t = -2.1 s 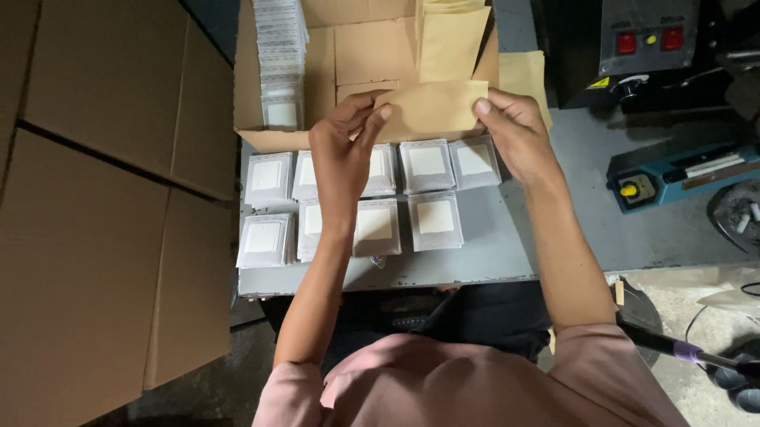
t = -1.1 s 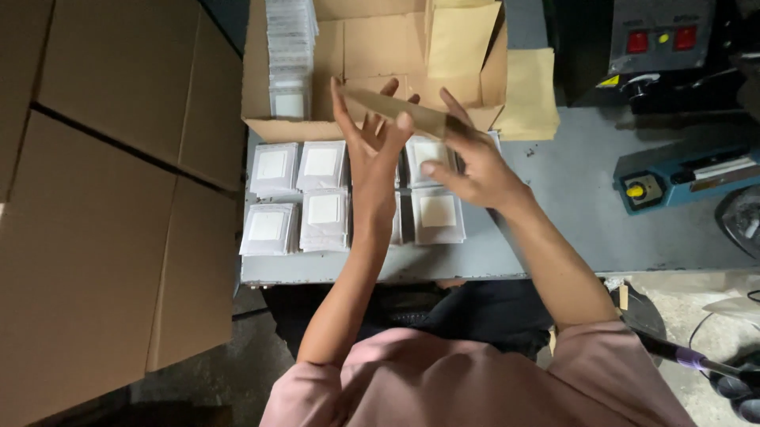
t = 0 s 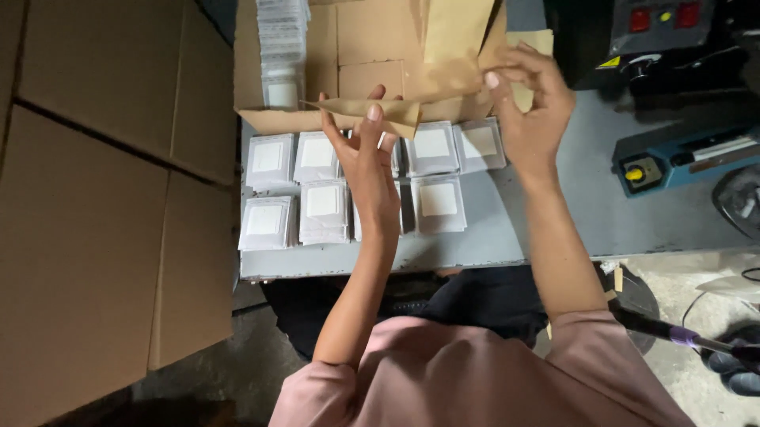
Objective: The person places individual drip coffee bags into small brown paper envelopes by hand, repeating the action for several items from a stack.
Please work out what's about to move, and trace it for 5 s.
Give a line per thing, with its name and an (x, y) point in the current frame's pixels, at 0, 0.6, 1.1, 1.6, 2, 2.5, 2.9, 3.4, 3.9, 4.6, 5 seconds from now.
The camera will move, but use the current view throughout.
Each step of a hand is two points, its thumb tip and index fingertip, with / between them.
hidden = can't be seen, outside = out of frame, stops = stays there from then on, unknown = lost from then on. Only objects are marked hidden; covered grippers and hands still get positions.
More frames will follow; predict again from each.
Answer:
brown paper envelope: (366, 114) (364, 112) (362, 113) (350, 107) (328, 99) (338, 100) (355, 101) (368, 102) (375, 104) (399, 96) (487, 74)
white drip coffee bag: (480, 144) (473, 140) (482, 141) (505, 127) (447, 96) (453, 84) (460, 90) (444, 97) (441, 97) hidden hidden
left hand: (374, 110)/(320, 94) (370, 111)/(325, 106) (365, 108)/(323, 104) (350, 102)/(313, 93) (311, 99)/(288, 96) (324, 93)/(301, 102) (362, 82)/(321, 106) (382, 89)/(328, 106) (386, 87)/(329, 109) (386, 72)/(367, 88) (431, 87)/(407, 64)
right hand: (492, 74)/(505, 58) (467, 152)/(497, 145) (473, 156)/(506, 152) (510, 133)/(523, 128) (448, 97)/(446, 56) (449, 87)/(464, 84) (449, 94)/(472, 87) (436, 100)/(447, 93) (441, 99)/(469, 69) (440, 104)/(468, 47) (519, 57)/(515, 51)

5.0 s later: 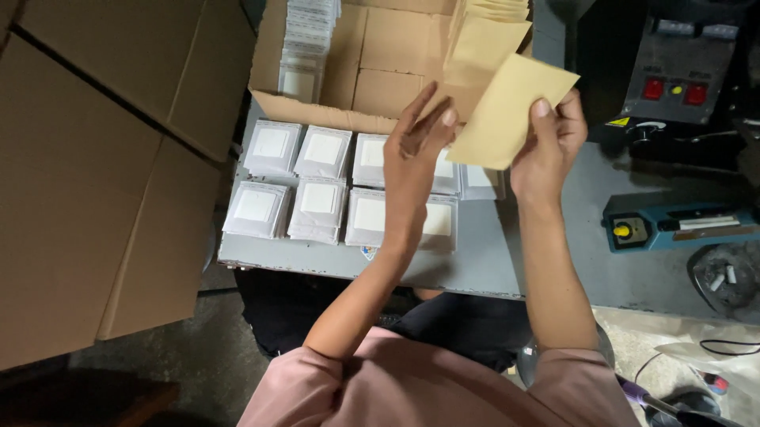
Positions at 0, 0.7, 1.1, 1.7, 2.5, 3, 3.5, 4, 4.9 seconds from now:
brown paper envelope: (508, 110) (429, 99) (485, 90) (494, 74) (487, 69) stops
left hand: (459, 112)/(435, 84) (396, 93)/(392, 81) (451, 81)/(442, 79) (466, 64)/(459, 74) (464, 56)/(447, 66) (443, 62)/(429, 58) (450, 61)/(448, 52) (450, 61)/(448, 58) (437, 113)/(429, 100)
right hand: (543, 101)/(539, 94) (455, 142)/(455, 120) (509, 103)/(512, 100) (526, 102)/(541, 73) (527, 101)/(534, 64) (517, 97)/(527, 58) (500, 96)/(514, 61) (521, 97)/(530, 57) (536, 142)/(562, 113)

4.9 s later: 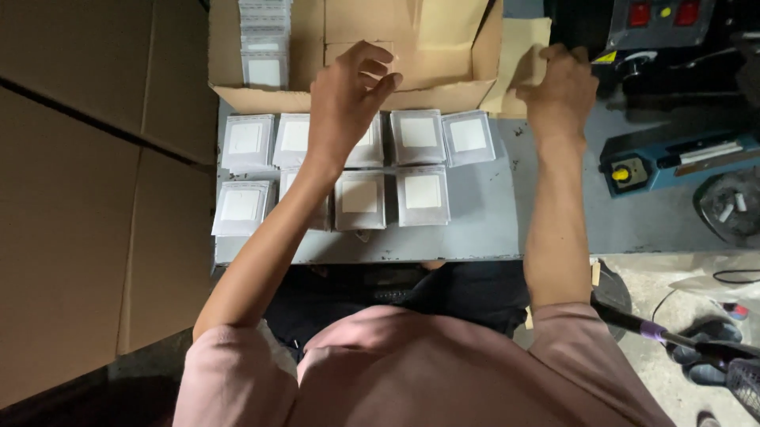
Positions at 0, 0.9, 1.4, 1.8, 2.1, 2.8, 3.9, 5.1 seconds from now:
brown paper envelope: (520, 62) (503, 30) (423, 93) (419, 110) (403, 90) (400, 86) (433, 81) (392, 85)
left hand: (399, 76)/(390, 63) (427, 99)/(406, 50) (391, 115)/(354, 148) (338, 87)/(354, 68) (368, 97)/(354, 86) (357, 88)/(359, 85) (390, 122)/(381, 115) (341, 93)/(332, 95)
right hand: (518, 91)/(541, 55) (512, 48)/(556, 1) (463, 64)/(467, 71) (457, 85)/(466, 88) (484, 65)/(476, 49) (436, 84)/(470, 96) (433, 108)/(438, 92) (436, 89)/(462, 64)

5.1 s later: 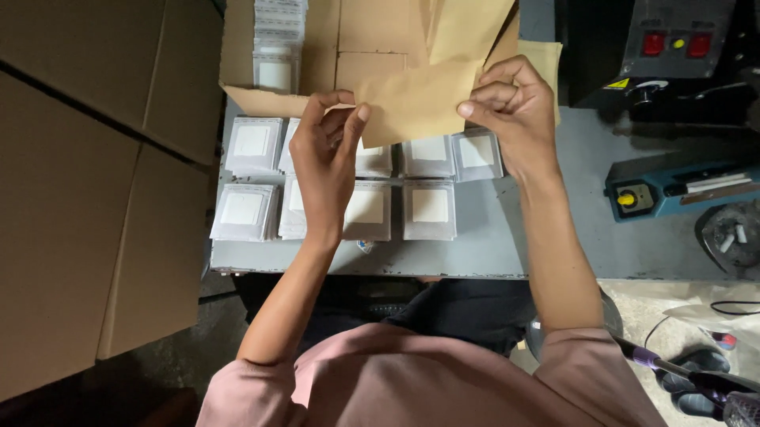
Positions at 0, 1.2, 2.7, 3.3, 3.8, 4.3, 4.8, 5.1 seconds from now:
brown paper envelope: (416, 103) (424, 101) (431, 104) (421, 58) (359, 101) (359, 102) (350, 103) (347, 105)
left hand: (366, 108)/(354, 109) (371, 116)/(365, 122) (392, 113)/(381, 87) (375, 129)/(307, 73) (386, 119)/(306, 72) (382, 112)/(312, 87) (371, 112)/(310, 94) (371, 112)/(310, 87)
right hand: (457, 109)/(484, 86) (464, 95)/(489, 109) (477, 90)/(481, 108) (450, 123)/(468, 104) (410, 166)/(404, 116) (403, 148)/(401, 136) (417, 141)/(411, 135) (511, 75)/(516, 71)

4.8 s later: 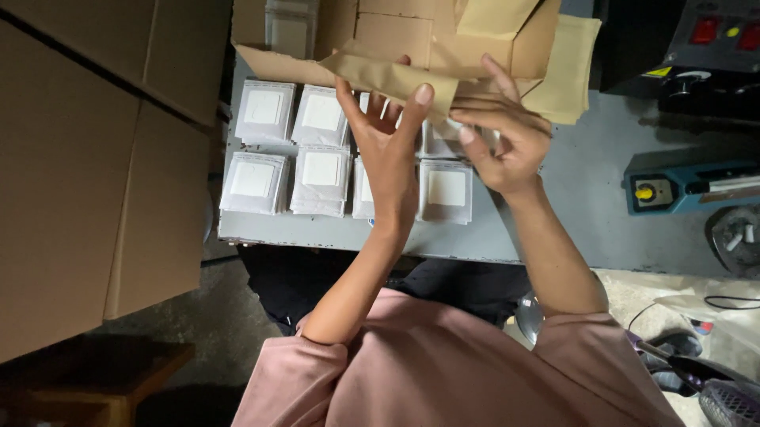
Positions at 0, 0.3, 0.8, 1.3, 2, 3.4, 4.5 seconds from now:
brown paper envelope: (392, 81) (389, 83) (379, 78) (370, 82) (365, 100) (371, 106) (477, 71)
white drip coffee bag: (505, 136) (505, 136) (505, 136) (508, 131) (514, 127) (444, 130) hidden
left hand: (422, 95)/(344, 65) (420, 94)/(346, 58) (414, 78)/(339, 55) (396, 95)/(334, 72) (371, 106)/(335, 99) (386, 107)/(323, 77) (380, 99)/(362, 45)
right hand: (460, 127)/(452, 119) (570, 62)/(577, 57) (510, 134)/(542, 119) (494, 141)/(534, 138) (528, 124)/(549, 115) (442, 126)/(439, 123) (496, 83)/(499, 64)

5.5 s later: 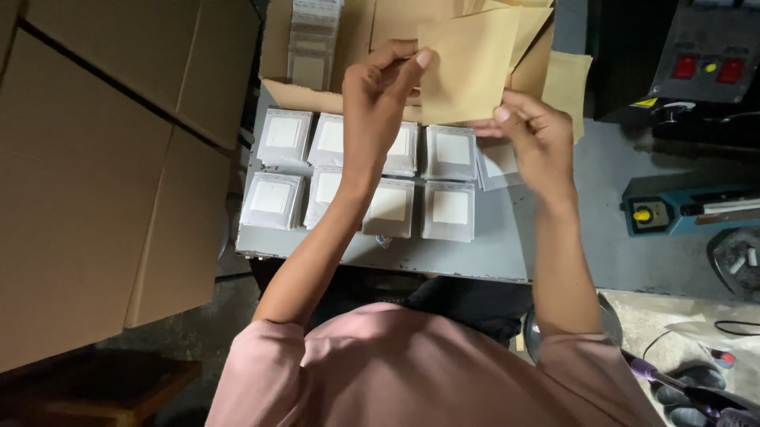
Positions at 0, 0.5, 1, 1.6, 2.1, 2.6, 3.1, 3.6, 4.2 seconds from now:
brown paper envelope: (467, 68) (518, 62) (518, 55) (522, 55) (523, 53) (522, 51) (524, 49) stops
left hand: (427, 54)/(433, 57) (485, 46)/(469, 57) (472, 49)/(470, 46) (474, 37)/(479, 37) (475, 38)/(489, 17) (477, 32)/(486, 30) (470, 35)/(488, 17) (479, 34)/(491, 9) (483, 30)/(489, 4)
right hand: (494, 110)/(485, 95) (540, 90)/(565, 47) (534, 89)/(576, 33) (543, 86)/(582, 35) (539, 86)/(561, 40) (531, 83)/(561, 32) (531, 78)/(558, 29) (525, 80)/(556, 31) (547, 84)/(574, 28)

